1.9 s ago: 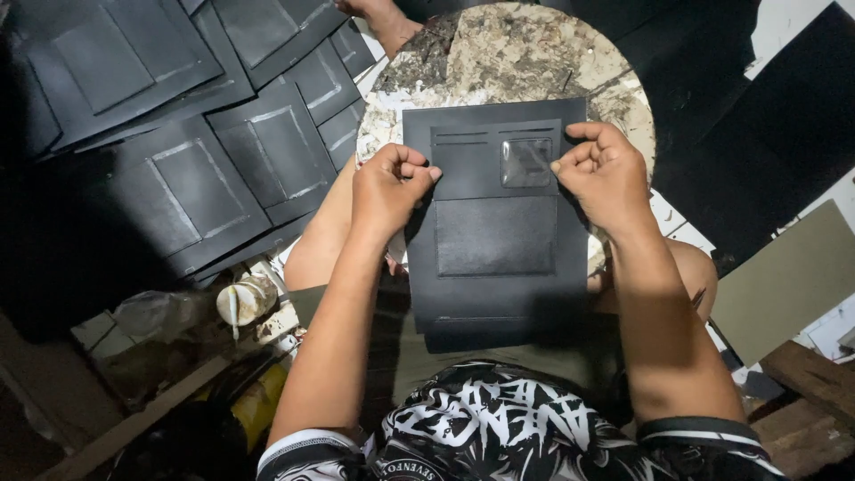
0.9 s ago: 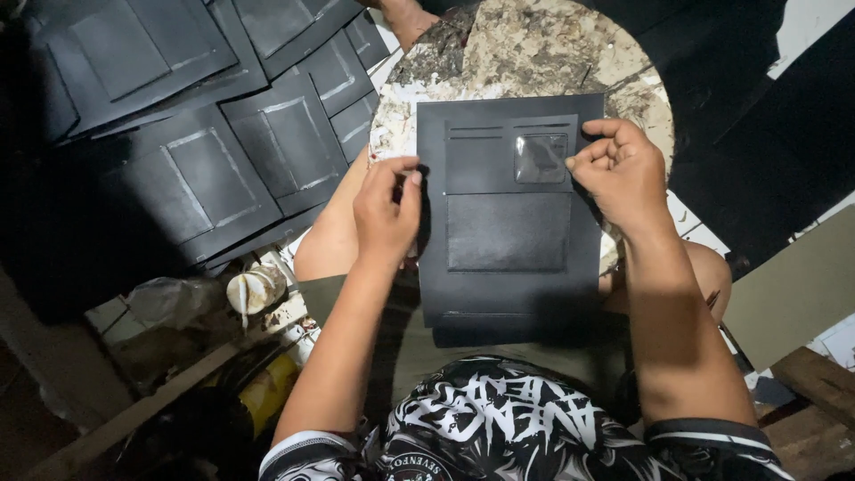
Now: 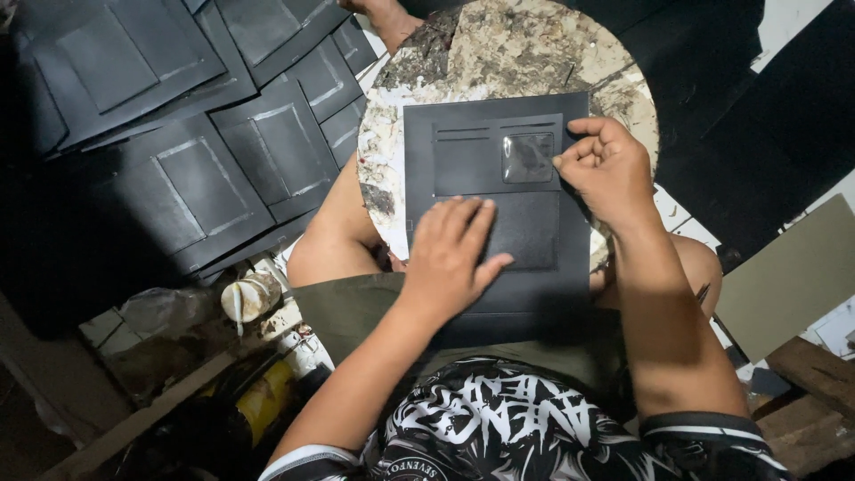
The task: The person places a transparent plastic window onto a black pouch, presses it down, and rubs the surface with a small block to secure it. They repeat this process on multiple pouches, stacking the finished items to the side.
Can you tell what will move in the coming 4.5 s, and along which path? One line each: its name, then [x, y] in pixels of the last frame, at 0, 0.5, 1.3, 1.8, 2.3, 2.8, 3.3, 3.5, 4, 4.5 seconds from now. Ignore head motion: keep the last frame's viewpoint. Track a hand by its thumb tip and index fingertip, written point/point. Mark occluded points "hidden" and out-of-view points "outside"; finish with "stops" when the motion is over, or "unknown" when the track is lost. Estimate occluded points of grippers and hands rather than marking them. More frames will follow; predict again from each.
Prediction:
left hand: [512, 257]/[492, 204] [551, 261]/[528, 191] [553, 257]/[531, 192] [446, 220]/[429, 188] [448, 215]/[435, 185] [447, 214]/[437, 186] [451, 215]/[442, 182] [504, 239]/[489, 190] [518, 244]/[492, 189] [526, 226]/[503, 161]
right hand: [561, 162]/[572, 128] [561, 162]/[570, 126] [586, 173]/[588, 157] [561, 201]/[570, 174] [564, 195]/[565, 173] [565, 195]/[564, 173] [564, 198]/[569, 169] [565, 201]/[561, 180] [565, 195]/[557, 180] [558, 183]/[567, 150]

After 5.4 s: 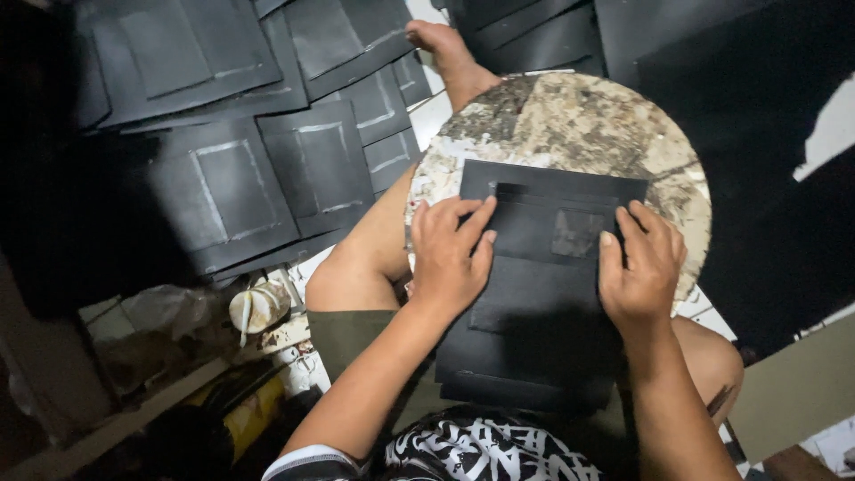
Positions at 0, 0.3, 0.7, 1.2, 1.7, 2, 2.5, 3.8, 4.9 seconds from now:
black card-slot panel with clear window: [548, 227] [547, 228] [543, 221] [549, 216] [576, 220] [679, 219] [791, 275] [545, 240] [542, 224]
left hand: [489, 235]/[492, 202] [488, 236]/[496, 204] [473, 260]/[475, 191] [474, 270]/[446, 198] [476, 274]/[483, 235] [478, 271]/[491, 259] [550, 322]/[550, 269] [490, 231]/[487, 222] [485, 209]/[482, 202]
right hand: [607, 234]/[619, 212] [613, 235]/[624, 209] [520, 268]/[527, 245] [506, 258]/[485, 250] [580, 277]/[553, 257] [751, 273]/[738, 259] [831, 373]/[813, 356] [614, 253]/[614, 247] [608, 234]/[613, 222]

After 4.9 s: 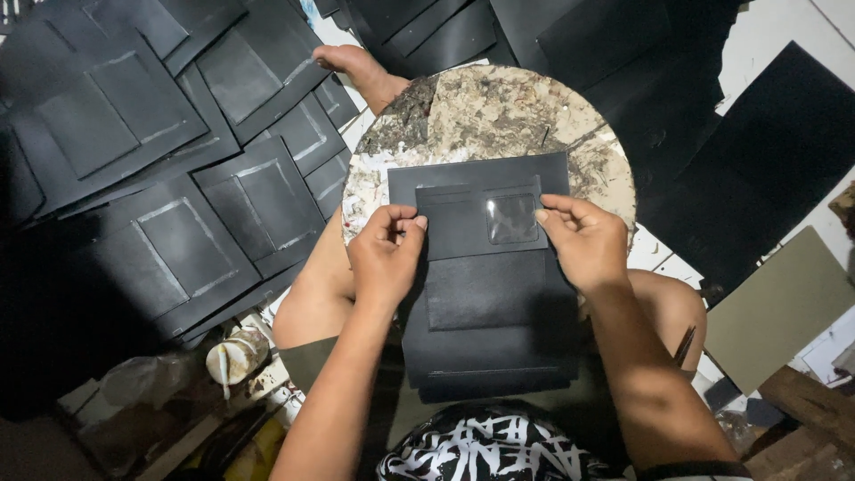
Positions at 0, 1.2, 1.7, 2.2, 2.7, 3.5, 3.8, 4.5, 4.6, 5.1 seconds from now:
left hand: [416, 222]/[412, 215] [418, 222]/[413, 218] [419, 222]/[413, 216] [421, 230]/[415, 218] [418, 229]/[412, 216] [421, 227]/[415, 215] [421, 226]/[416, 216] [422, 228]/[417, 216] [420, 227]/[416, 217] [407, 241]/[402, 221]

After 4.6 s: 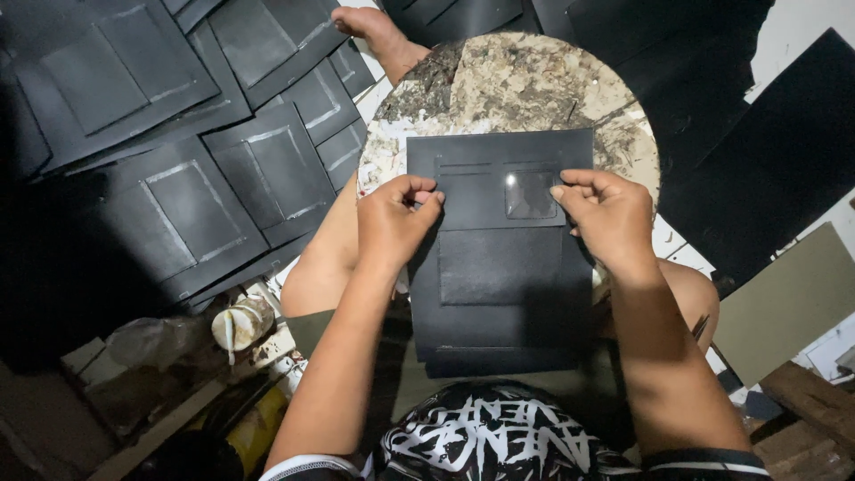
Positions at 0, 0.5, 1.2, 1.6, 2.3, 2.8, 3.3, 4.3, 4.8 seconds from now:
black scissors: [699, 329] [699, 329] [699, 329] [699, 329] [699, 329] [699, 329] [699, 329] [699, 329] [670, 411]
left hand: [435, 198]/[431, 187] [422, 210]/[418, 190] [437, 223]/[419, 187] [436, 223]/[419, 186] [545, 296]/[527, 231] [526, 296]/[508, 232] [527, 277]/[493, 197] [414, 242]/[359, 188] [398, 289]/[362, 251]
right hand: [562, 193]/[567, 177] [561, 191]/[569, 177] [559, 196]/[567, 177] [558, 198]/[565, 178] [567, 222]/[561, 209] [527, 257]/[545, 212] [528, 231]/[556, 176] [726, 231]/[732, 211] [655, 373]/[698, 362]

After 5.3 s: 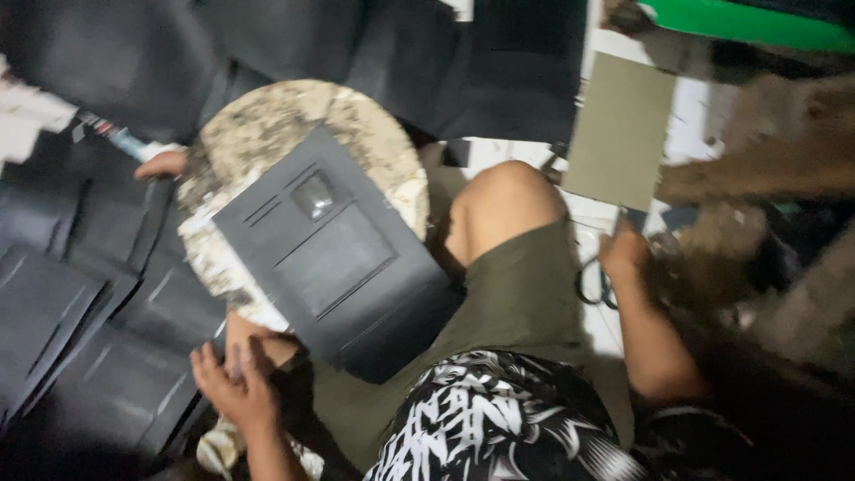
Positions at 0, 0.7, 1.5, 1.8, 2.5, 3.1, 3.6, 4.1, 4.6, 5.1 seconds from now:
hammer with wooden handle: hidden hidden [448, 150] [357, 189] [350, 188] [332, 174] [311, 153] [279, 164] [257, 187] [226, 212]
left hand: [243, 354]/[208, 347] [352, 376]/[342, 366] [385, 266]/[329, 217] [383, 265]/[324, 215] [385, 266]/[326, 215] [382, 270]/[325, 219] [379, 271]/[323, 219] [377, 272]/[321, 220] [379, 280]/[348, 231] [337, 291]/[281, 259]
right hand: [604, 234]/[618, 232] [563, 173]/[567, 165] [432, 196]/[443, 167] [370, 210]/[364, 180] [360, 207]/[350, 175] [344, 195]/[334, 162] [327, 174]/[318, 140] [297, 183]/[280, 149] [278, 201]/[254, 169] [250, 227]/[221, 197]

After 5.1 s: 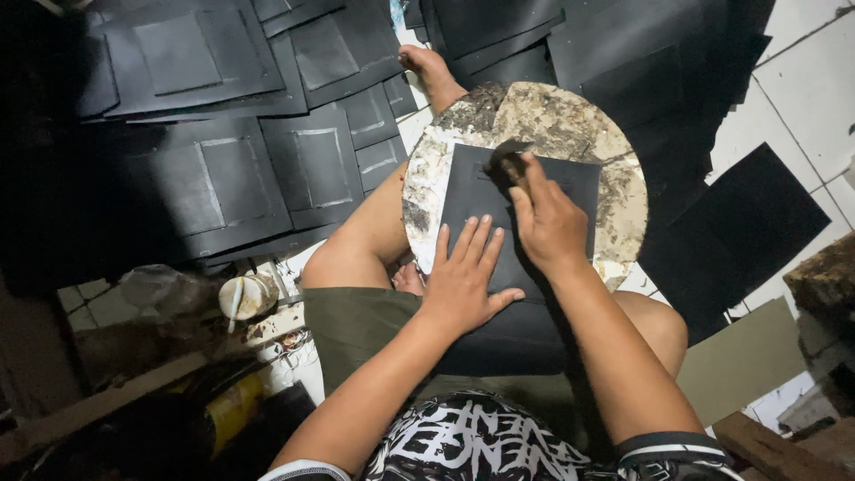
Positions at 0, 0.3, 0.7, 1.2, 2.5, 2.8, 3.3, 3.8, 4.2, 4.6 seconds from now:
hammer with wooden handle: [513, 167] [499, 166] [498, 179] [491, 211] [494, 225] [523, 230] [552, 238] [589, 249] [614, 250] [607, 250]
left hand: [523, 295]/[500, 232] [523, 297]/[499, 232] [520, 292]/[496, 234] [512, 301]/[493, 243] [511, 304]/[492, 248] [520, 303]/[491, 238] [524, 304]/[492, 239] [538, 308]/[500, 235] [572, 305]/[557, 233] [574, 306]/[560, 231]
right hand: [514, 192]/[526, 156] [503, 186]/[511, 151] [502, 205]/[508, 169] [499, 232]/[501, 198] [500, 245]/[503, 212] [527, 254]/[535, 223] [555, 261]/[568, 233] [588, 269]/[600, 252] [608, 268]/[621, 257] [600, 267]/[618, 246]

